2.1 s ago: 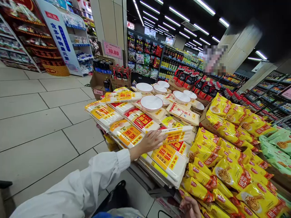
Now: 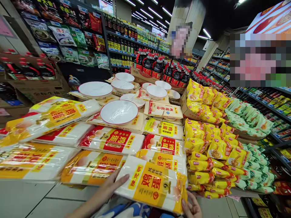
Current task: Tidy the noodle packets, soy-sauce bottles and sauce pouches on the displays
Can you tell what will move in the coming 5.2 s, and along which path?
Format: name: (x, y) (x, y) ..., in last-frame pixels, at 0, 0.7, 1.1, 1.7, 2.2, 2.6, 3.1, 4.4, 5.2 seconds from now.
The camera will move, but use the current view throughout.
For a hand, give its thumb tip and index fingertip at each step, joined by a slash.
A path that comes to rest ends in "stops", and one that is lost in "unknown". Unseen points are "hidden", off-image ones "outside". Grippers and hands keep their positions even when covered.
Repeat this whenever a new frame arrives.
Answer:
yellow and white egg noodle packet: (152, 183) (162, 166) (166, 162) (160, 163) stops
cream and red noodle packet: (164, 110) (164, 110) (164, 110) (163, 109) (165, 110) (169, 115) (152, 137) (166, 147) (153, 139)
left hand: (132, 173)/(135, 164) (144, 160)/(135, 166) (145, 158)/(137, 167) (113, 181)/(115, 191) (81, 172)/(84, 178) (84, 149)/(87, 151) (130, 135)/(139, 139) (145, 138)/(141, 137) (130, 136)/(135, 136)
right hand: (184, 197)/(183, 190) (174, 174)/(183, 160) (157, 176)/(162, 159) (169, 117)/(170, 107) (165, 115)/(165, 108) (172, 119)/(169, 114) (163, 136)/(154, 128) (184, 155)/(191, 151) (184, 118)/(183, 122)

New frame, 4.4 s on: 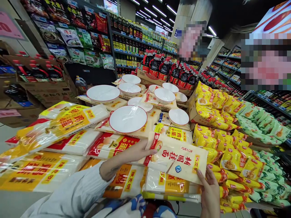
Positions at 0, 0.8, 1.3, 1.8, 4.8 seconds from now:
cream and red noodle packet: (177, 158) (162, 148) (133, 153) (156, 143) hidden
left hand: (158, 152)/(153, 149) (143, 149)/(146, 147) (113, 160)/(117, 151) (143, 146)/(144, 139) (114, 121)/(113, 120)
right hand: (198, 169)/(203, 163) (200, 130)/(196, 132) unknown

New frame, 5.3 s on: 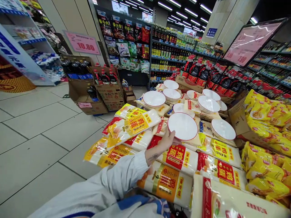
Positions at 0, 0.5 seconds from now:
left hand: (179, 131)/(171, 124) (165, 183)/(172, 180)

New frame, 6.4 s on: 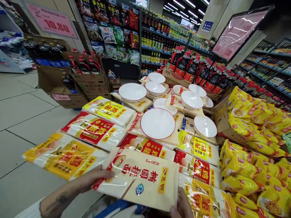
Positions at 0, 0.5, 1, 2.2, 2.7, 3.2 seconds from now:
cream and red noodle packet: hidden (86, 202) (127, 198) (123, 191) (118, 186) (118, 186)

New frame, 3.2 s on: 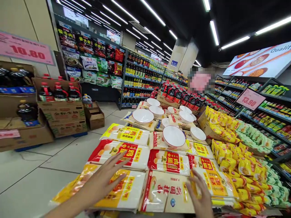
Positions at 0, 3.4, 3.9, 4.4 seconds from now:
noodle packet with attached white bowl: (186, 117) (223, 154) (229, 156) (218, 147)
left hand: (123, 174)/(130, 159) (215, 167)/(205, 150) (215, 153)/(215, 152) (205, 145)/(201, 145)

